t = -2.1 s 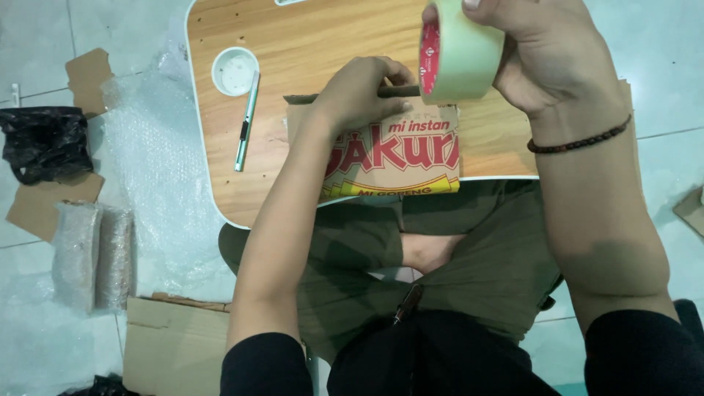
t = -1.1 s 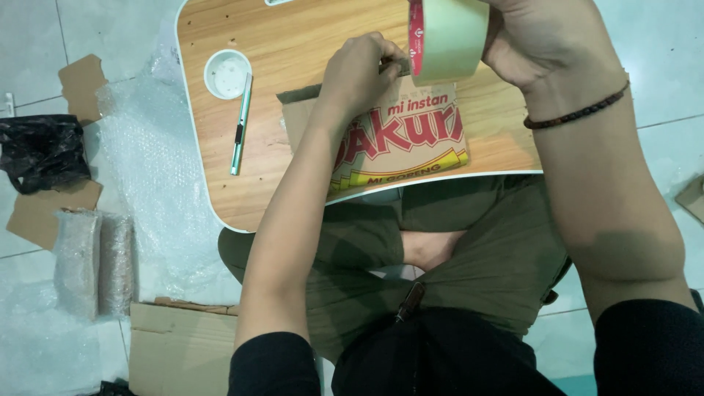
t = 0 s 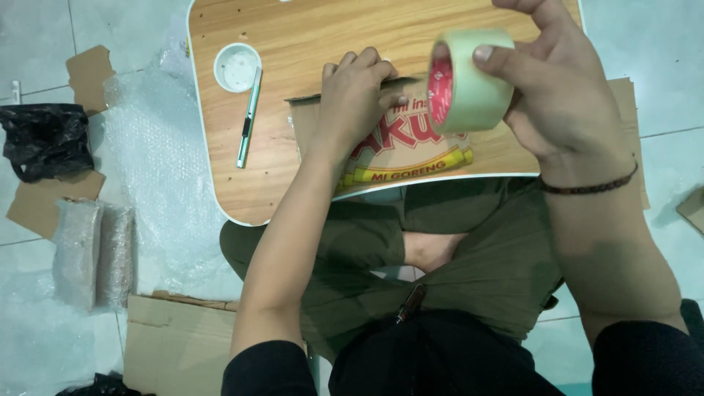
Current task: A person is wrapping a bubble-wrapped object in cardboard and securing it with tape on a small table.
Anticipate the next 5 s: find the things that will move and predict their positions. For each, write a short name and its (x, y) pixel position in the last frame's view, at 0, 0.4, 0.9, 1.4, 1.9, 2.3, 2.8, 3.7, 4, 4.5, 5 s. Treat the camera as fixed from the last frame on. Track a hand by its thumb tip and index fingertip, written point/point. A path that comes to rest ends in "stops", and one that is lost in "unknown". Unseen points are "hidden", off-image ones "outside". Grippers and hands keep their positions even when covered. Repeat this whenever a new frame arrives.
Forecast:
Sakura cardboard package: (381, 137) (383, 132) (381, 134) (382, 126) (377, 124) (378, 123) (379, 123) (380, 135) (381, 137) (379, 139) (378, 144)
roll of clear packing tape: (471, 81) (467, 107) (474, 103) (460, 111) (470, 154) (489, 101) (425, 8) (441, 107) (446, 106) (449, 113) (451, 114)
left hand: (402, 96)/(394, 77) (400, 88)/(389, 73) (422, 179)/(385, 72) (433, 158)/(384, 87) (433, 148)/(380, 80) (430, 156)/(382, 78) (432, 158)/(378, 74) (430, 161)/(390, 65) (436, 161)/(387, 69) (387, 99)/(386, 73) (377, 107)/(408, 64)
right hand: (488, 60)/(496, 5) (481, 93)/(496, 31) (487, 91)/(505, 27) (474, 110)/(493, 42) (482, 153)/(491, 87) (512, 88)/(528, 29) (467, 6)/outside (449, 109)/(461, 52) (456, 110)/(465, 53) (468, 128)/(462, 57) (467, 125)/(459, 56)

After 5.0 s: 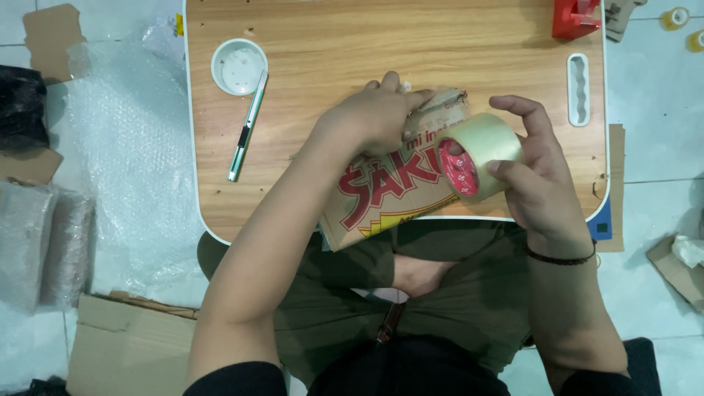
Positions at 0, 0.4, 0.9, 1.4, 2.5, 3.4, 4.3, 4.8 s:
Sakura cardboard package: (388, 167) (388, 164) (389, 163) (387, 162) (386, 161) (384, 154) (383, 157) (365, 153)
roll of clear packing tape: (480, 157) (481, 162) (476, 164) (477, 167) (479, 186) (488, 194) (476, 157) (470, 138)
left hand: (394, 130)/(432, 89) (391, 129)/(432, 89) (407, 126)/(427, 97) (441, 94)/(430, 103) (442, 100)/(422, 96) (423, 70)/(399, 54) (395, 60)/(374, 76) (364, 57)/(348, 72)
right hand: (496, 172)/(497, 100) (491, 186)/(500, 111) (484, 182)/(506, 112) (482, 188)/(507, 115) (486, 169)/(494, 120) (485, 186)/(499, 128) (460, 141)/(463, 133) (451, 110)/(469, 104)

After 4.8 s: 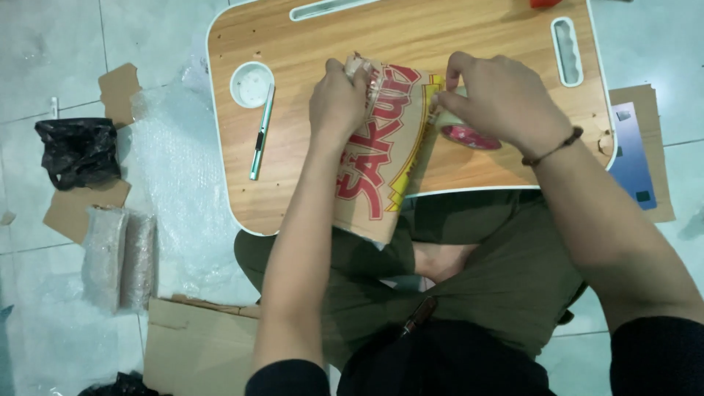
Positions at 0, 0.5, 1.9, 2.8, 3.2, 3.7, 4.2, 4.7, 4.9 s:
Sakura cardboard package: (372, 148) (360, 140) (358, 145) (367, 141) stops
roll of clear packing tape: (470, 119) (456, 90) (464, 87) (468, 91) (468, 89) (467, 90) (471, 91) (478, 93) (478, 92)
green utility knife: (262, 132) (262, 132) (262, 132) (263, 130) (326, 122) (421, 100) (401, 88) (373, 73) (382, 83)
left hand: (359, 66)/(350, 81) (328, 68)/(311, 81) (407, 108)/(345, 73) (269, 129)/(255, 127) (325, 133)/(312, 112) (407, 104)/(401, 107) (383, 107)/(376, 71) (400, 85)/(357, 65) (387, 96)/(377, 37)
right hand: (445, 96)/(463, 88) (445, 68)/(447, 52) (444, 71)/(452, 44) (434, 70)/(443, 69) (431, 68)/(440, 70) (436, 71)/(447, 80) (432, 69)/(443, 77) (438, 75)/(463, 67) (435, 75)/(462, 72)

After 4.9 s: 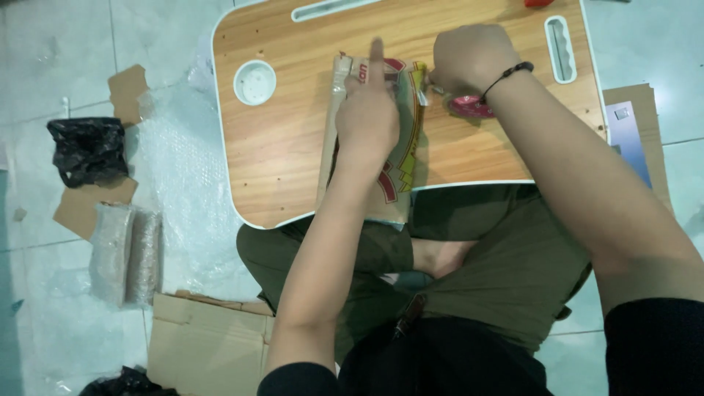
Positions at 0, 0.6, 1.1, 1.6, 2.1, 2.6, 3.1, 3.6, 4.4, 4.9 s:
roll of clear packing tape: (476, 90) (474, 87) (473, 85) (476, 83) (482, 88) (481, 90) (483, 87) (511, 76) (498, 84) (503, 85)
green utility knife: (375, 79) (412, 90) (387, 93) (375, 81) (375, 68) (418, 92) (398, 103) (363, 69) (363, 79) (283, 103)
left hand: (385, 95)/(373, 38) (411, 100)/(400, 87) (397, 116)/(375, 95) (412, 73)/(372, 53) (389, 81)/(368, 52) (428, 95)/(423, 107) (392, 117)/(388, 111) (391, 77)/(356, 60) (404, 66)/(345, 60) (285, 127)/(281, 96)
right hand: (434, 74)/(460, 71) (445, 69)/(460, 66) (442, 68)/(456, 65) (447, 79)/(457, 77) (442, 73)/(456, 79) (448, 76)/(457, 81) (447, 71)/(461, 74) (476, 66)/(490, 66) (455, 106)/(454, 79) (457, 105)/(456, 83)

